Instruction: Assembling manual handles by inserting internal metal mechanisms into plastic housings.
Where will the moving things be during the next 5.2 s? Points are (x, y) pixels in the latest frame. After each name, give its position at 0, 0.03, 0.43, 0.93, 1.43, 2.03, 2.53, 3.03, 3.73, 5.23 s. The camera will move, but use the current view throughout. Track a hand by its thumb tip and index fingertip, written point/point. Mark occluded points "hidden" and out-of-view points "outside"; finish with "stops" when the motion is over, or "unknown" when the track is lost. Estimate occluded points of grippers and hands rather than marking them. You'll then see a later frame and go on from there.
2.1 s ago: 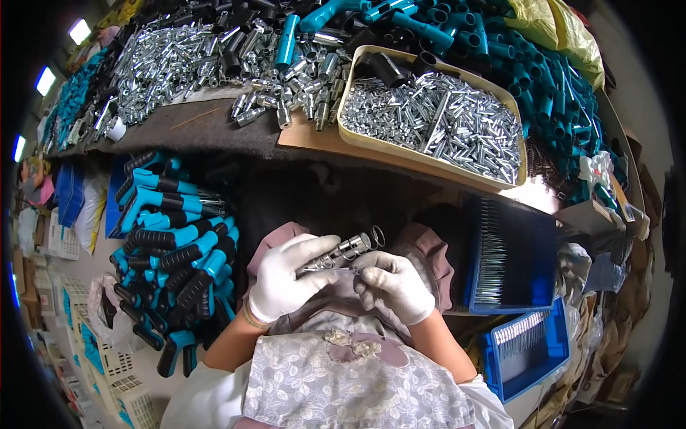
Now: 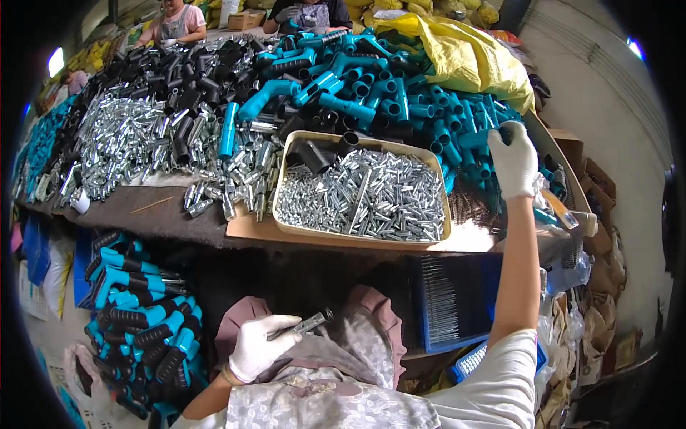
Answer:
steel cylinder mechanism with spring: (305, 325) (308, 325) (311, 324) (303, 350) (297, 364) hidden hidden hidden hidden hidden
teal plastic tube housing: (477, 139) (474, 140) (430, 173) (351, 339) (325, 360) (336, 364) (335, 341) (318, 340) (317, 348) (295, 319)
left hand: (298, 341)/(295, 324) (299, 339)/(297, 322) (300, 340)/(299, 321) (304, 363)/(303, 340) (322, 380)/(326, 344) (343, 379)/(346, 348) (333, 362)/(334, 330) (311, 356)/(309, 335) (316, 364)/(312, 339) (287, 338)/(278, 298)
right hand: (490, 134)/(498, 132) (485, 135)/(492, 132) (406, 195)/(412, 177) (363, 344)/(352, 323) (334, 359)/(321, 337) (339, 362)/(326, 338) (425, 217)/(427, 214) (362, 299)/(358, 293) (331, 352)/(334, 339) (300, 269)/(296, 266)

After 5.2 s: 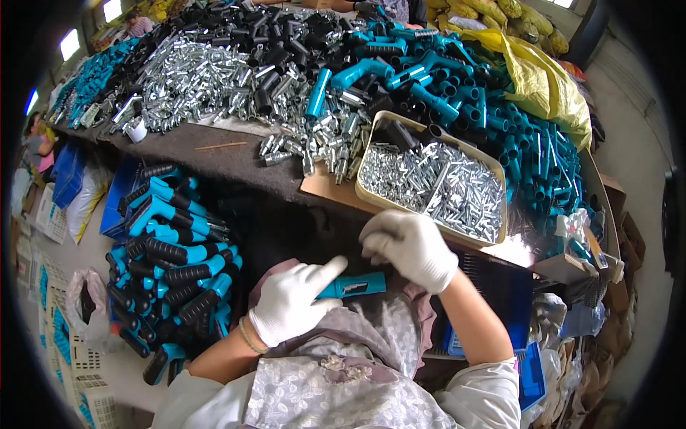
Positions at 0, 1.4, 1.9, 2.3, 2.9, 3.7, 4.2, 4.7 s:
steel cylinder mechanism with spring: hidden hidden hidden (316, 314) (318, 322) (320, 332) (321, 334) (347, 335)
teal plastic tube housing: (354, 285) (342, 280) (349, 278) (346, 256) (350, 261) (368, 289) (342, 304) (386, 286)
black plastic sleeve: (400, 135) (400, 135) (400, 135) (400, 135) (400, 135) (404, 237) (370, 275) (491, 241)
left hand: (337, 303)/(345, 260) (333, 301)/(326, 247) (340, 301)/(337, 266) (333, 279)/(340, 257) (333, 284)/(343, 264) (351, 298)/(362, 288) (336, 287)/(353, 287) (373, 293)/(383, 289)
right hand: (373, 237)/(368, 234) (364, 250)/(361, 239) (409, 172)/(415, 172) (358, 258)/(370, 255) (329, 273)/(339, 252) (430, 239)/(403, 204) (369, 281)/(367, 238) (496, 251)/(478, 229)

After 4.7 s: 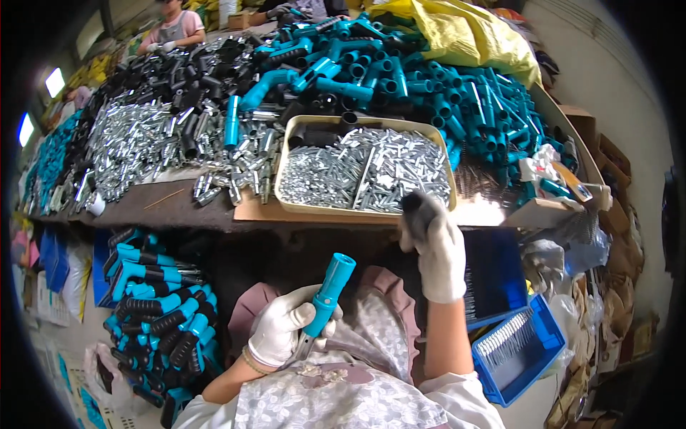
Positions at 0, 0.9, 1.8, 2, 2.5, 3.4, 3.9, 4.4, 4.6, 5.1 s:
teal plastic tube housing: (329, 292) (330, 318) (336, 300) (321, 289) (277, 264) (269, 291) (268, 320) (279, 338) (281, 357) (271, 311)
black plastic sleeve: (419, 216) (347, 286) (335, 300) (319, 289) (273, 265) (265, 294) (272, 317) (287, 336) (294, 354) (275, 308)
dark coil spring: hidden hidden (464, 183) (349, 268) (286, 234) (285, 261) (306, 299) hidden hidden hidden
teal and black pistol grip: (266, 86) (266, 86) (266, 86) (266, 86) (266, 86) (340, 257) (356, 295) (345, 307) (345, 308) (336, 291)
left hand: (309, 303)/(333, 294) (322, 298)/(344, 301) (342, 315)/(344, 292) (325, 302)/(326, 278) (280, 283)/(286, 257) (275, 313)/(272, 281) (279, 340)/(268, 301) (285, 357)/(291, 325) (283, 364)/(299, 350) (276, 330)/(270, 306)
right hand: (431, 225)/(409, 206) (346, 296)/(341, 253) (476, 194)/(470, 186) (372, 268)/(361, 260) (258, 186)/(264, 183) (331, 266)/(327, 231) (350, 295)/(339, 280) (340, 332)/(312, 331) (345, 349)/(317, 357) (351, 284)/(326, 251)

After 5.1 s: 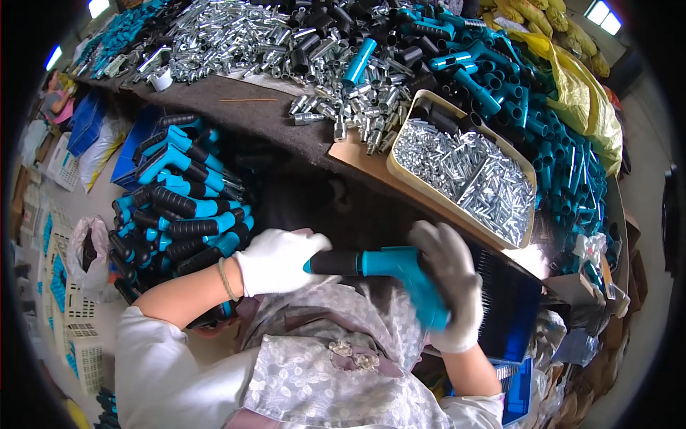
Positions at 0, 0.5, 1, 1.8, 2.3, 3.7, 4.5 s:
steel cylinder mechanism with spring: hidden hidden hidden hidden (356, 224) (356, 260) (348, 278)
teal plastic tube housing: (325, 263) (319, 286) (322, 300) (327, 291) (360, 260) (379, 281) (375, 296)
black plastic sleeve: (333, 263) (322, 287) (324, 301) (334, 292) (362, 294) hidden hidden
teal and black pistol grip: (412, 273) (398, 294) (386, 309) (378, 301) (366, 320) (434, 301) (433, 309)
steel nozzle fitting: hidden hidden hidden hidden (310, 108) (333, 229) (328, 263)
left hand: (321, 285)/(326, 258) (319, 284)/(322, 269) (316, 292)/(319, 278) (312, 284)/(313, 276) (307, 126)/(306, 116) (351, 251)/(344, 227) (319, 267)/(332, 264)
right hand: (449, 275)/(423, 231) (462, 262)/(427, 236) (406, 286)/(389, 258) (379, 257)/(381, 262) (350, 273)/(348, 254) (358, 283)/(363, 261) (353, 296)/(354, 276)

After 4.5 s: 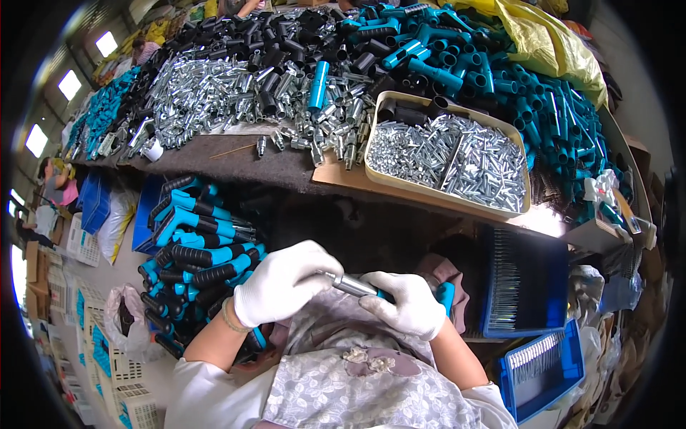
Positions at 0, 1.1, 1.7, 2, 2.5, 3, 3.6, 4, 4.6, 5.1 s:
teal plastic tube housing: (385, 297) (384, 296) (381, 264) hidden hidden hidden hidden hidden (221, 227) hidden
black plastic sleeve: hidden hidden (366, 278) hidden hidden hidden hidden hidden (211, 225) hidden
teal and black pistol grip: (444, 297) (450, 294) (335, 303) (372, 295) (374, 293) (369, 280) (375, 276) (380, 273) (178, 224) (178, 211)
left hand: (324, 283)/(334, 277) (329, 294)/(341, 288) (335, 326)/(338, 266) (369, 292)/(375, 262) (379, 277)/(377, 258) (371, 284)/(365, 266) (377, 288)/(368, 279) (377, 282)/(372, 270) (168, 243)/(166, 220) (235, 193)/(235, 178)
right hand: (363, 302)/(363, 284) (366, 304)/(365, 279) (403, 229)/(398, 230) (382, 266)/(385, 266) (362, 277)/(365, 275) (361, 274)/(364, 277) (367, 250)/(363, 247) (384, 246)/(377, 244) (383, 254)/(378, 255) (361, 250)/(352, 248)

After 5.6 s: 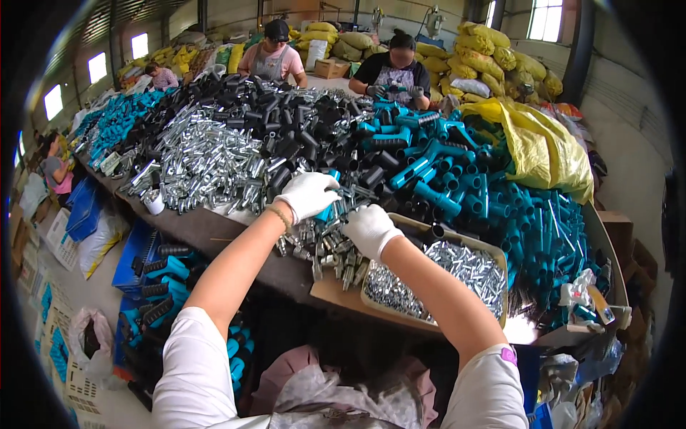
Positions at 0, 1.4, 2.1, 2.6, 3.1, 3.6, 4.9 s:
steel cylinder with rod: hidden (361, 321) (374, 361) (360, 383) (346, 367) (359, 381) (367, 396)
small steel insert: hidden (388, 349) (401, 358) (380, 385) (373, 383) (388, 395) (386, 395)
left hand: (336, 194)/(334, 187) (314, 304)/(327, 302) (332, 359)/(342, 351) (371, 395)/(374, 375) (352, 369)/(343, 346) (358, 382)/(357, 353) (365, 403)/(371, 390)
right hand: (359, 235)/(358, 234) (386, 358)/(387, 337) (398, 361)/(402, 345) (397, 369)/(391, 361) (500, 286)/(509, 280) (392, 405)/(391, 387) outside

